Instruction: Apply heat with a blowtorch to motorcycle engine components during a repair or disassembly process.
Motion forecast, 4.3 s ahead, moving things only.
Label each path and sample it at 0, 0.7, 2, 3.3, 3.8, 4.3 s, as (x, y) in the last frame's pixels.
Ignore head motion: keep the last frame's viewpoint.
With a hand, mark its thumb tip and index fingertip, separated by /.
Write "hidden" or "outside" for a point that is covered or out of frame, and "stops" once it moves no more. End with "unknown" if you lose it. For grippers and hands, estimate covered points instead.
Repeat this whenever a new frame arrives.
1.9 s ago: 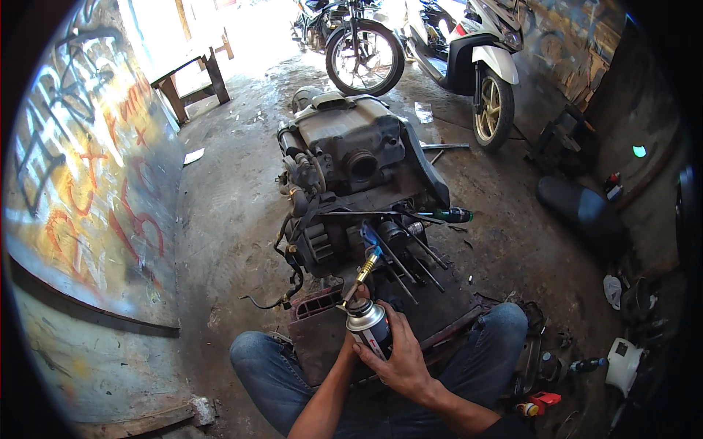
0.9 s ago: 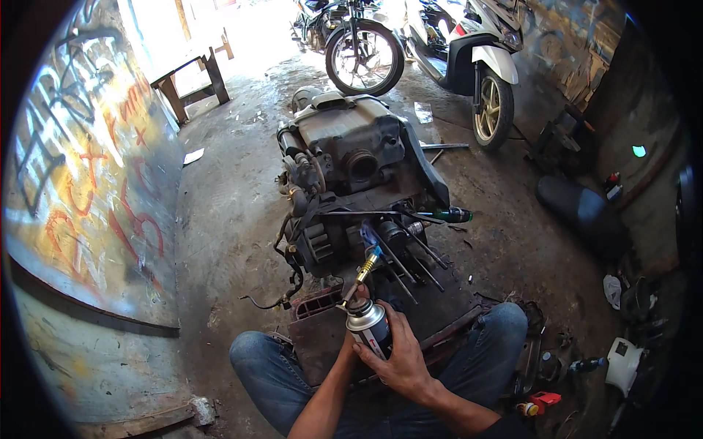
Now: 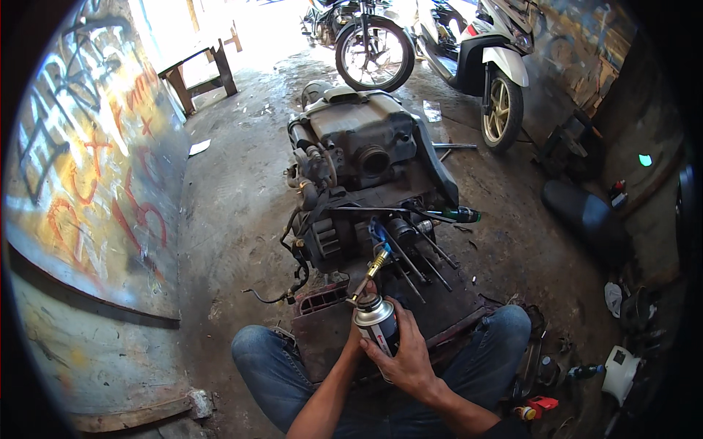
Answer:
left hand: (364, 295)/(378, 302) (386, 302)/(389, 289) (399, 303)/(394, 282) stops

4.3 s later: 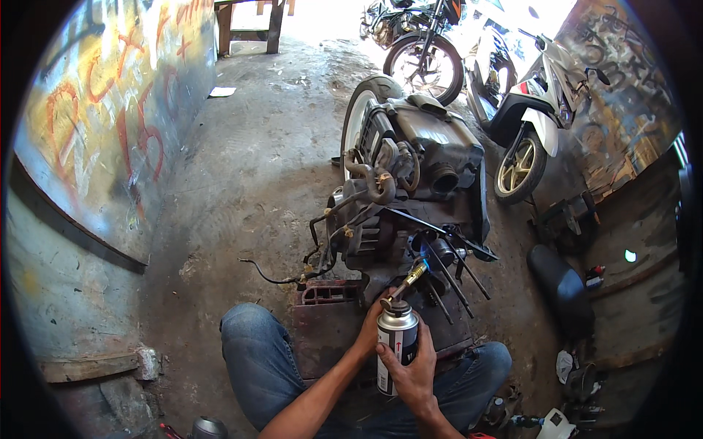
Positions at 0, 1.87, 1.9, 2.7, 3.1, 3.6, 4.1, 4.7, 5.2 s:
right hand: (376, 348)/(410, 314) (377, 339)/(393, 303) stops

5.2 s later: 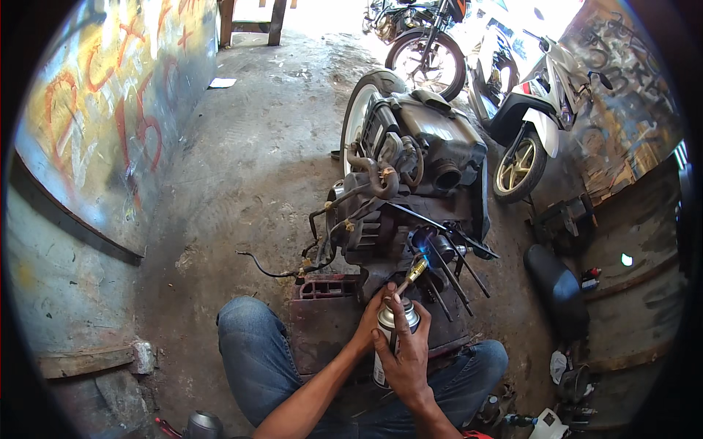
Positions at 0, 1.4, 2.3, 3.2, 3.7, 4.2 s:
butane canister blowtorch with brass nozzle: (397, 326) (394, 328) (393, 327) (395, 329) (394, 344) (408, 356)
left hand: (398, 308)/(393, 286) (398, 310)/(392, 285) (394, 312)/(387, 286) (357, 291)/(372, 297) (356, 280)/(361, 291) (363, 276)/(369, 283)
right hand: (375, 335)/(392, 297) (373, 334)/(389, 297) (372, 336)/(387, 299) (365, 344)/(410, 302) (366, 363)/(420, 324) (390, 375)/(423, 332)

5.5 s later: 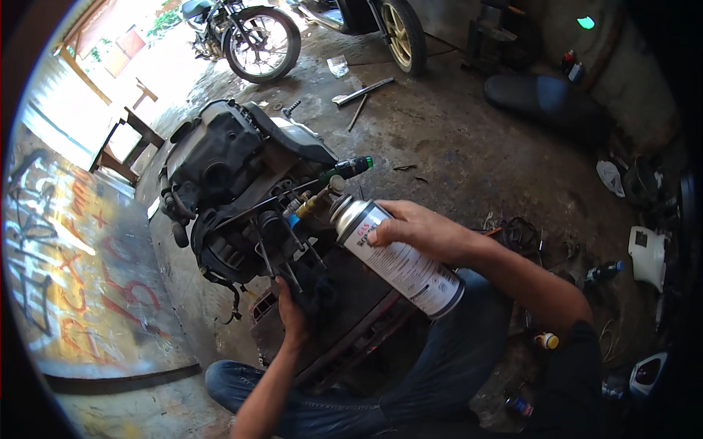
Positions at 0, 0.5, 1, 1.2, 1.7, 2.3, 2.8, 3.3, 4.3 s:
butane canister blowtorch with brass nozzle: (384, 246) (395, 253) (380, 263) (374, 263) (374, 269) stops
left hand: (279, 277)/(300, 270) (275, 276)/(293, 265) (280, 283)/(295, 273) (274, 286)/(288, 273) (274, 283)/(293, 269) (275, 286)/(290, 280) (275, 289)/(287, 284) (271, 288)/(293, 282) (275, 287)/(290, 275)
right hand: (372, 237)/(363, 234) (389, 244)/(367, 238) (385, 260)/(355, 246) (382, 262)/(352, 248) (383, 262)/(349, 253) (380, 268)/(344, 254) stops

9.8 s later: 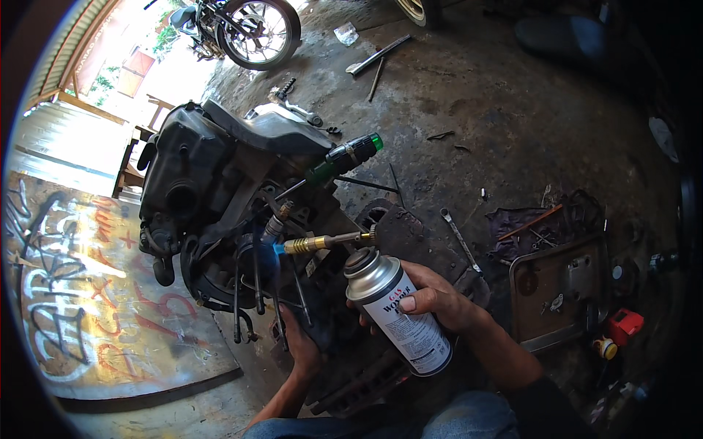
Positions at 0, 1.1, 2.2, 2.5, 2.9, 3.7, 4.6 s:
butane canister blowtorch with brass nozzle: (391, 302) (403, 298) (453, 290) (435, 274) (432, 252) (425, 238) (418, 235)
left hand: (281, 307)/(308, 287) (298, 295)/(330, 282) (311, 289)/(340, 267) (313, 291)/(343, 267) (316, 290)/(341, 267) (310, 292)/(339, 268) (305, 294)/(333, 269)
right hand: (404, 309)/(358, 276) (423, 291)/(373, 264) (467, 291)/(421, 237) (433, 286)/(412, 215) (426, 263)/(413, 193) (412, 248)/(401, 176) (402, 252)/(394, 174)

